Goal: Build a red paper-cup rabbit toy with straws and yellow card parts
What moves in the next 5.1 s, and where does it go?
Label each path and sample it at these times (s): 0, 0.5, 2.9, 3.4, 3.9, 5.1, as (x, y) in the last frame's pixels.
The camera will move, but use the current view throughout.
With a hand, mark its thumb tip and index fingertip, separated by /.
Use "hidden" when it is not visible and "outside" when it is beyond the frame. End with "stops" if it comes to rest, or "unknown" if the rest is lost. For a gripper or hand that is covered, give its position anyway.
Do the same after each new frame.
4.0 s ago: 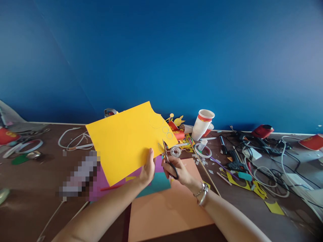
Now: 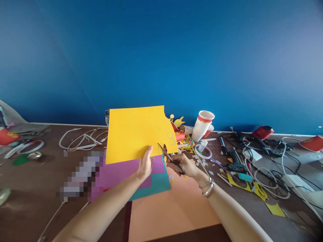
large yellow card sheet: (139, 133) (132, 136) (136, 136) (136, 138) (135, 141) (134, 142)
right hand: (166, 166)/(172, 170) (167, 172)/(167, 171) stops

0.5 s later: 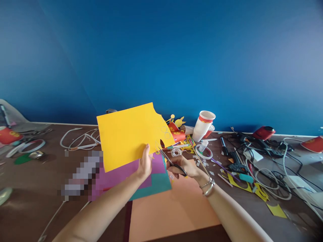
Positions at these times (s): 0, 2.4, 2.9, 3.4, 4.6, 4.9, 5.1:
large yellow card sheet: (132, 136) (137, 136) (136, 138) (136, 140) (135, 142) stops
right hand: (167, 172)/(168, 171) (163, 170)/(167, 174) (162, 170)/(166, 173) stops

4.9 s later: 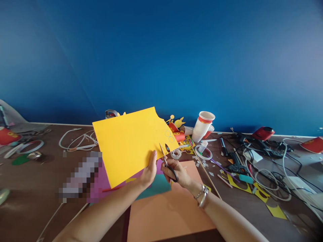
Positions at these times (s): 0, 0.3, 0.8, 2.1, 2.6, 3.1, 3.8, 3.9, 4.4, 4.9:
large yellow card sheet: (133, 144) (133, 144) (131, 147) (130, 148) hidden hidden (130, 136) (126, 133) (130, 132) (132, 130)
black-handled scissors: (167, 164) (167, 164) (166, 164) (167, 164) (166, 164) (174, 168) (174, 157) (173, 157) (172, 160) (173, 163)
right hand: (160, 170)/(165, 173) (160, 169)/(166, 174) (159, 169)/(165, 173) (159, 168)/(164, 174) (158, 168)/(165, 173) (167, 166)/(170, 167) (167, 160)/(170, 162) (167, 163)/(169, 163) (167, 167)/(166, 165) (170, 172)/(168, 170)

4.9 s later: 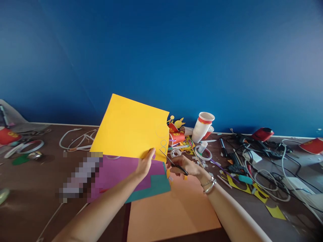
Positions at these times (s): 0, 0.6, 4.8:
large yellow card sheet: (133, 130) (137, 127) (126, 134)

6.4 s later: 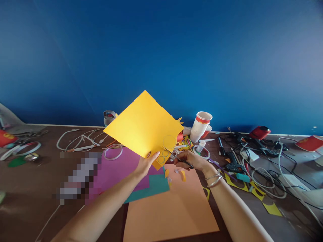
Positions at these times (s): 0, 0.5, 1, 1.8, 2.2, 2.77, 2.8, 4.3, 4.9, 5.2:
large yellow card sheet: (144, 126) (146, 125) (135, 128) (150, 138) (129, 176) stops
black-handled scissors: (178, 158) (177, 158) (185, 151) (190, 145) (172, 161) (178, 154) (178, 154) (170, 161) stops
small yellow card piece with drawn circles: hidden hidden (160, 154) (167, 232) (171, 163) (166, 157) (166, 156) (163, 151) stops
left hand: (159, 151)/(160, 146) (162, 153)/(162, 146) (159, 151)/(158, 146) (172, 230)/(183, 226) (170, 163)/(171, 157) (167, 158)/(164, 158) (167, 158)/(164, 159) (165, 155)/(165, 159) (165, 155)/(164, 157) (164, 154)/(164, 157)
right hand: (176, 165)/(175, 165) (176, 166)/(176, 167) (178, 157)/(177, 155) (179, 146)/(181, 143) (164, 159)/(162, 153) (170, 153)/(172, 151) (170, 153)/(172, 150) (163, 161)/(163, 161) stops

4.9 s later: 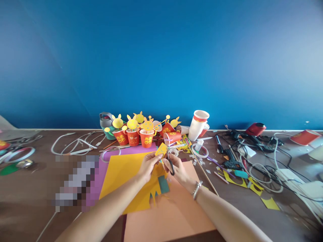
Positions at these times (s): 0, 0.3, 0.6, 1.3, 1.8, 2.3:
left hand: (163, 155)/(163, 158) (163, 154)/(162, 157) (163, 154)/(161, 157) (161, 152)/(158, 157) (158, 151)/(155, 156) (156, 150)/(153, 155)

